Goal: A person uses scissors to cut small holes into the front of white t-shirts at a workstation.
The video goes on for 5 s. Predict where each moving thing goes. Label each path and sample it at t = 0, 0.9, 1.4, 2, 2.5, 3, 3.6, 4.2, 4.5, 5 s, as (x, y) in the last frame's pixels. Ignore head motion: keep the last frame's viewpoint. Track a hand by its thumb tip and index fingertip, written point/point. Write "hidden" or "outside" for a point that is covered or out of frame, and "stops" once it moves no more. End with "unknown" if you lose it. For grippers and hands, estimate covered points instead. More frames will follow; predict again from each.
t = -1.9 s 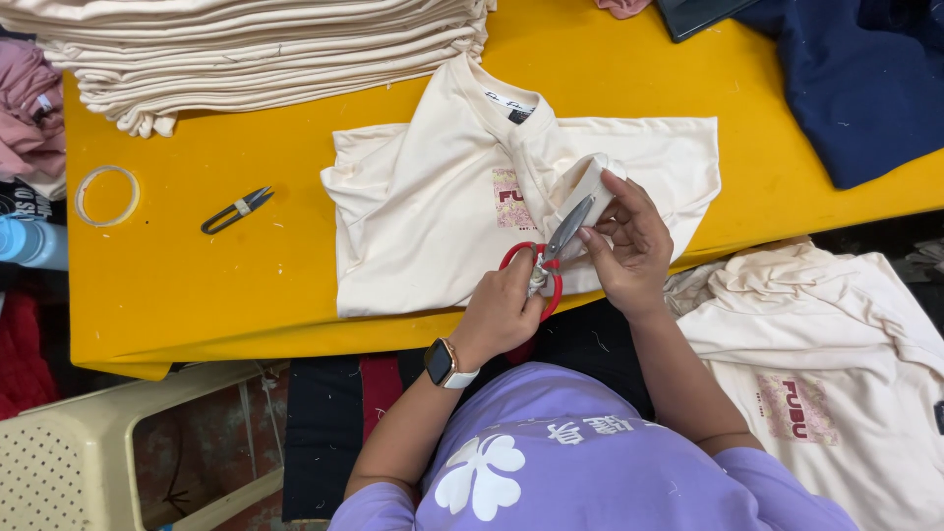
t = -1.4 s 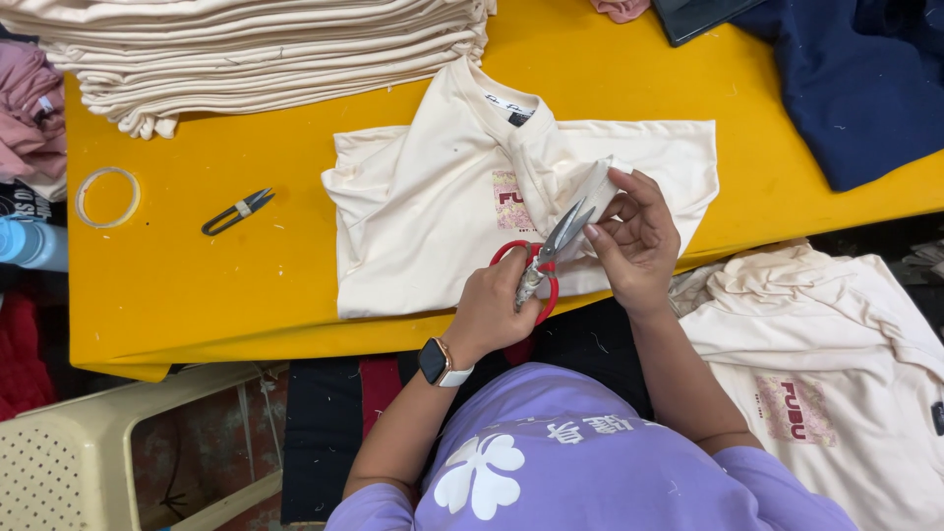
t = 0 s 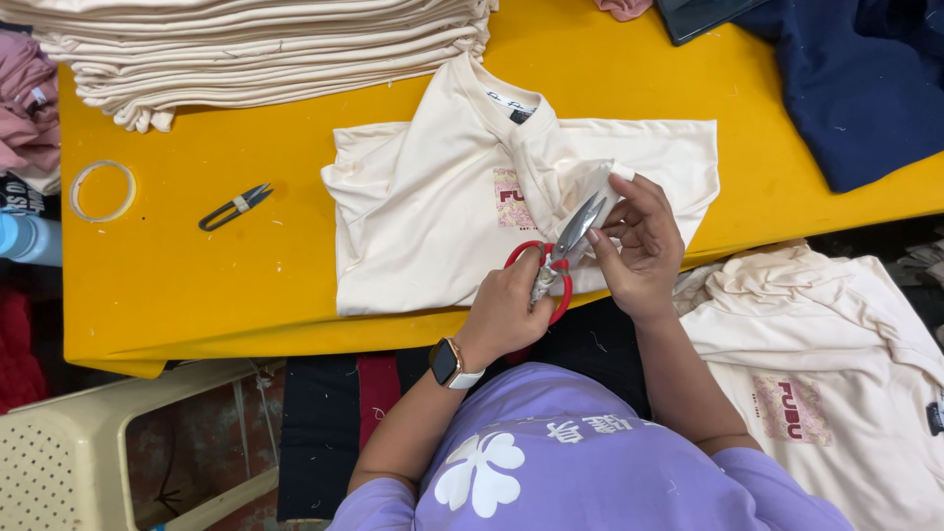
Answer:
red-handled scissors: (556, 257) (562, 259) (562, 251) (566, 252) (564, 256) (571, 255) (564, 239) (532, 233) (533, 230) (536, 258)
left hand: (543, 298)/(547, 269) (550, 301)/(551, 272) (551, 294)/(551, 267) (554, 295)/(556, 264) (554, 302)/(553, 273) (559, 301)/(561, 275) (564, 285)/(562, 254) (571, 269)/(550, 247) (562, 256)/(542, 233) (551, 282)/(544, 265)
right hand: (590, 229)/(618, 181) (593, 226)/(625, 176) (595, 226)/(625, 177) (601, 223)/(633, 174) (607, 220)/(635, 177) (614, 215)/(637, 176) (599, 231)/(637, 168) (690, 200)/(725, 126) (615, 203)/(639, 172) (591, 225)/(614, 178)

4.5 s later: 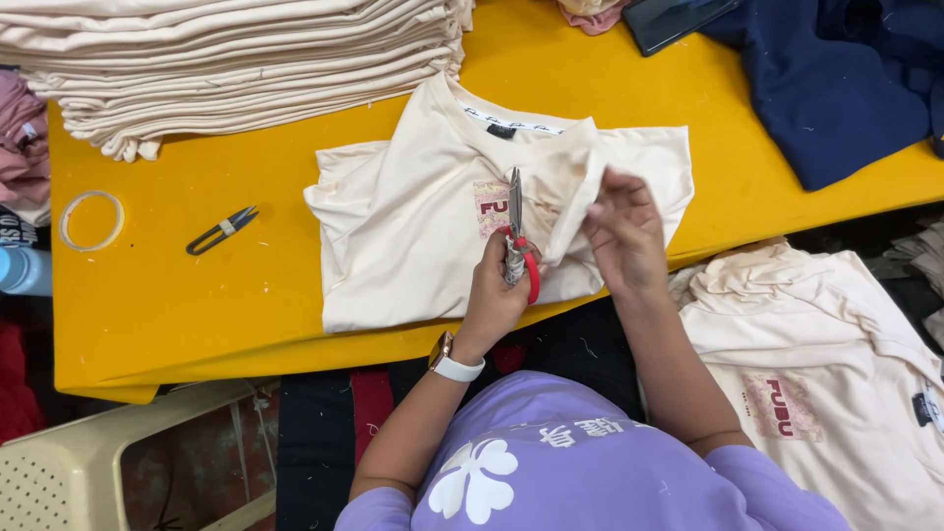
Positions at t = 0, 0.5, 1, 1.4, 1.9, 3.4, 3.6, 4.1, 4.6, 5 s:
red-handled scissors: (516, 240) (520, 268) (546, 270) (551, 273) (556, 272) (533, 233) (530, 224) (538, 267) (557, 262) (561, 260)
left hand: (546, 265)/(525, 243) (535, 291)/(528, 274) (538, 309)/(534, 286) (540, 313)/(539, 292) (542, 313)/(543, 288) (548, 255)/(535, 228) (555, 249)/(542, 226) (536, 306)/(527, 283) (549, 305)/(547, 277) (553, 305)/(552, 281)
right hand: (595, 210)/(616, 180) (572, 233)/(592, 186) (585, 240)/(618, 186) (584, 241)/(621, 189) (596, 232)/(623, 190) (603, 213)/(619, 165) (595, 215)/(600, 176) (585, 225)/(620, 172) (587, 231)/(627, 179) (587, 229)/(626, 179)

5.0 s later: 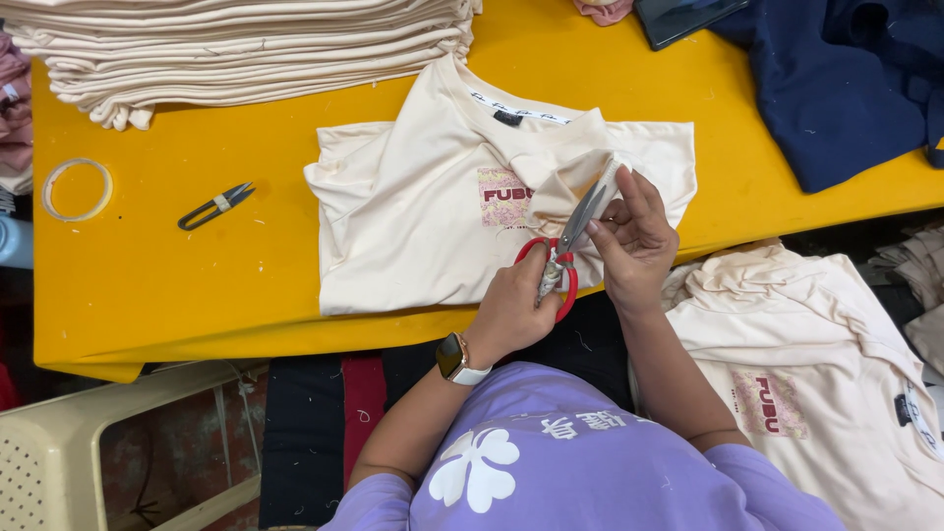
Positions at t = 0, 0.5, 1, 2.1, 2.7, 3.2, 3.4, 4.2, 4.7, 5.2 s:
red-handled scissors: (562, 252) (564, 249) (532, 229) (217, 239) stops
cream printed t-shirt: (491, 196) (493, 193) (494, 195) (515, 180) (516, 185) (536, 193) (540, 192) (553, 190) stops
left hand: (552, 296)/(552, 273) (557, 295)/(555, 271) (542, 274)/(533, 232) (309, 136)/(279, 133) (416, 125)/(424, 107) (486, 128)/(495, 124) (479, 127)/(489, 132) (460, 266)/(458, 255) (421, 253)/(421, 212) (456, 292)/(451, 242)
right hand: (589, 222)/(630, 172) (585, 221)/(627, 170) (590, 216)/(630, 165) (462, 94)/(471, 13) (448, 123)/(446, 72) (521, 248)/(503, 251) (543, 256)/(537, 254) (609, 249)/(593, 240) (636, 214)/(610, 197) (660, 205)/(643, 230)

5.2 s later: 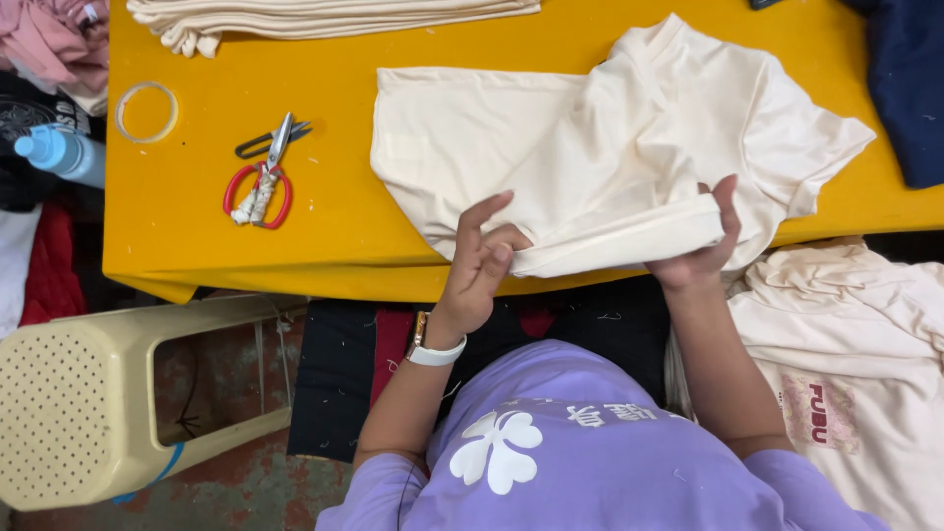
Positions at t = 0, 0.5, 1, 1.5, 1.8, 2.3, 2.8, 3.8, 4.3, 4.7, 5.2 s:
red-handled scissors: (268, 171) (268, 171) (268, 171) (268, 171) (268, 166) (393, 217) (525, 234) (548, 235) (552, 236) stops
left hand: (500, 246)/(502, 194) (506, 223)/(484, 189) (540, 277)/(560, 247) (568, 204)/(594, 167) (262, 200)/(252, 192) (404, 248)/(392, 216) (526, 274)/(524, 231) (535, 273)/(540, 239) (539, 274)/(543, 245) stops
right hand: (732, 180)/(709, 206) (720, 200)/(699, 232) (714, 178)/(614, 140) (629, 117)/(656, 95) (584, 153)/(603, 83) (546, 172)/(552, 122) (583, 193)/(615, 128) (585, 197)/(624, 135) (584, 200)/(621, 137) stops

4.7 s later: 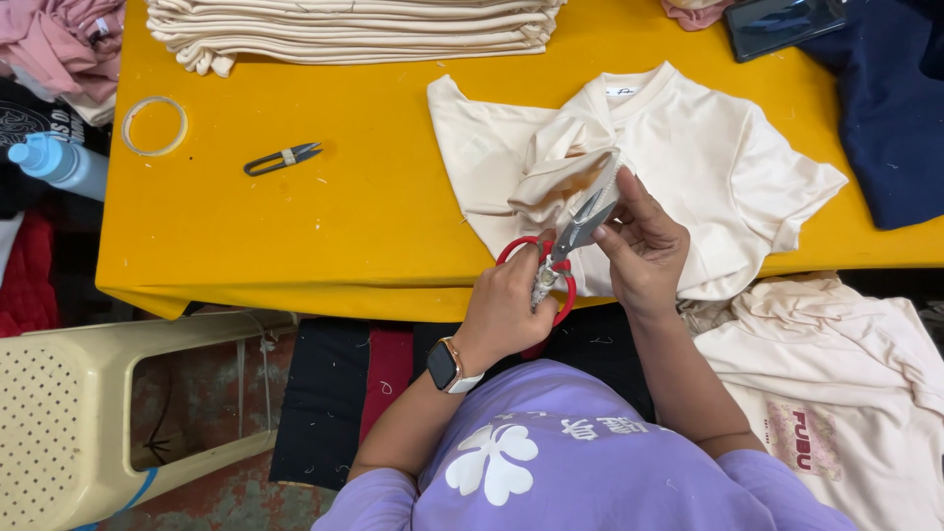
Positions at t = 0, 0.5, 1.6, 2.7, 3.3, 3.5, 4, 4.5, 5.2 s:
red-handled scissors: (555, 260) (559, 258) (565, 262) (567, 264) stops
left hand: (543, 300)/(545, 267) (549, 301)/(549, 271) (556, 302)/(553, 279) (558, 307)/(555, 284) stops
right hand: (589, 230)/(627, 172) (586, 232)/(624, 174) (600, 227)/(630, 181) (611, 224)/(634, 187) (610, 226)/(633, 192) (598, 237)/(631, 184) (606, 234)/(631, 195) (613, 229)/(635, 196) (615, 235)/(641, 198)

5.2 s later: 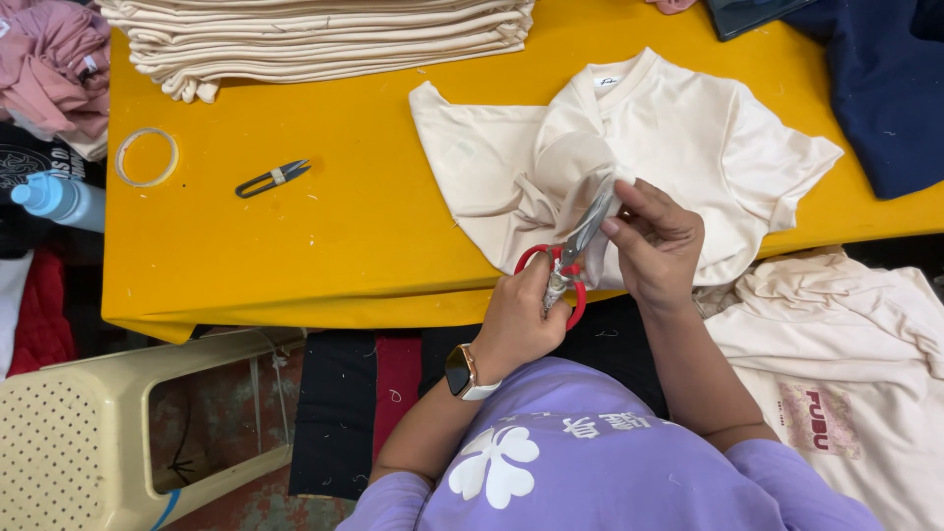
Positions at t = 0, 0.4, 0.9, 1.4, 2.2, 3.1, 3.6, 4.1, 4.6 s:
red-handled scissors: (566, 261) (570, 260) (569, 259) (570, 252) (572, 251) (569, 257) (569, 256) (569, 253) (509, 256)
left hand: (558, 302)/(552, 284) (562, 302)/(560, 280) (566, 302)/(558, 282) (568, 299)/(564, 276) (567, 293)/(567, 273) (566, 297)/(561, 276) (569, 297)/(561, 278) (566, 293)/(565, 268) (523, 296)/(526, 264)
right hand: (608, 226)/(630, 188) (599, 232)/(627, 184) (597, 230)/(629, 171) (591, 232)/(624, 175) (592, 232)/(618, 187) (592, 237)/(626, 173) (588, 237)/(624, 173) (585, 241)/(619, 177) (623, 220)/(646, 144)

